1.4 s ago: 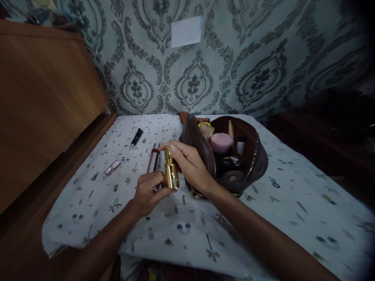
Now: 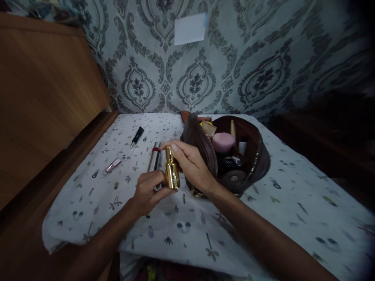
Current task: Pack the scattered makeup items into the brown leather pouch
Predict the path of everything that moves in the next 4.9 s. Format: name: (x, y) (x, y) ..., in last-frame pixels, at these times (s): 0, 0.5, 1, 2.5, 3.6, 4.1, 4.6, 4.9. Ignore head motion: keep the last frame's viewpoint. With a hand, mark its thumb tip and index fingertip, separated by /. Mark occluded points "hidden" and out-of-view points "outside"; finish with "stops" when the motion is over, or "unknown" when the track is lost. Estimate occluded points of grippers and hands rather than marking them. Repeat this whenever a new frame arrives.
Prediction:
small gold bottle: (171, 169) (172, 169) (171, 179) (231, 135) hidden (217, 142) (215, 143) (213, 136)
left hand: (177, 186)/(166, 190) (176, 183)/(165, 190) (179, 188)/(168, 194) (203, 170)/(215, 162) (205, 166)/(216, 163) stops
right hand: (170, 143)/(158, 153) (170, 144)/(163, 154) (170, 152)/(166, 160) (231, 131)/(229, 133) (220, 138)/(219, 138) (219, 139)/(218, 140) (211, 136)/(214, 137) (214, 137)/(214, 137)

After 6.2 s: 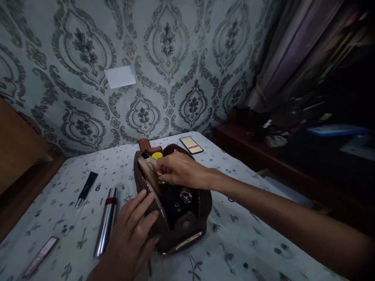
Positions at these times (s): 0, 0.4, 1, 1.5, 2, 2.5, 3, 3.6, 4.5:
small gold bottle: (161, 177) (159, 181) (157, 182) (156, 179) (155, 179) (156, 180) (161, 180) (163, 179) (154, 183)
left hand: (149, 225)/(157, 216) (149, 224)/(158, 215) (139, 157)/(141, 158) (142, 158)/(144, 151) (137, 163)/(144, 156) (145, 159)/(143, 157) (146, 159)/(144, 158) stops
right hand: (163, 176)/(163, 176) (162, 179)/(159, 178) (160, 181)/(155, 179) (161, 181)/(153, 177) (162, 181)/(151, 175) (158, 180)/(155, 178) (164, 181)/(161, 178) (164, 180)/(162, 178) (163, 183)/(156, 174)

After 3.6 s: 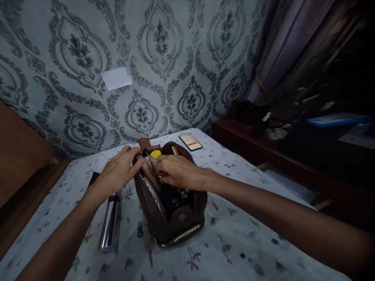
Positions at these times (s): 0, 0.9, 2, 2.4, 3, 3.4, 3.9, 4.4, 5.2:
small gold bottle: (161, 176) (152, 180) hidden hidden hidden hidden hidden hidden hidden
right hand: (162, 176)/(160, 175) (161, 179)/(154, 171) (157, 171)/(154, 166) (154, 168)/(154, 166) (156, 172)/(159, 173) (157, 169)/(157, 171) (154, 170)/(156, 171) (159, 170)/(147, 168) (158, 169)/(159, 172)

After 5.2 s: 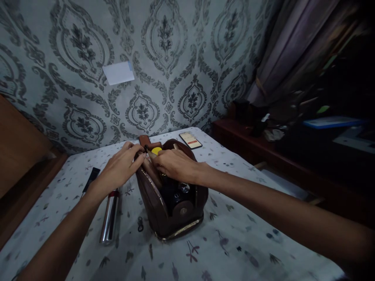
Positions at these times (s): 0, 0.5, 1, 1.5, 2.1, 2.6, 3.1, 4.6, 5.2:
pink lip gloss tube: hidden hidden (46, 253) (46, 253) (46, 253) (46, 253) hidden (28, 269) outside
left hand: (144, 153)/(145, 154) (144, 153)/(144, 154) (140, 176)/(145, 165) (143, 184)/(149, 171) (143, 184)/(150, 172) (143, 184)/(149, 171) (71, 204)/(77, 201) (58, 252)/(70, 241) (99, 276)/(104, 255)
right hand: (160, 165)/(160, 169) (158, 167)/(158, 168) (157, 166)/(152, 165) (157, 175)/(151, 173) (159, 178)/(154, 180) (160, 181)/(153, 178) (160, 168)/(160, 178) (116, 275)/outside (113, 253)/(114, 254)

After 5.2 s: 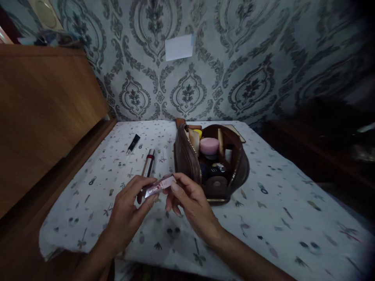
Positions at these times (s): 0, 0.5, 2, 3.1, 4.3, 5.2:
pink lip gloss tube: (159, 187) (179, 186) hidden hidden hidden hidden
left hand: (155, 192)/(158, 184) (165, 194)/(166, 186) (190, 171)/(198, 161) (186, 173)/(197, 162) stops
right hand: (170, 181)/(164, 185) (191, 184)/(179, 173) (204, 150)/(202, 145) (202, 150)/(202, 147) (204, 147)/(202, 146) (199, 151)/(192, 146)

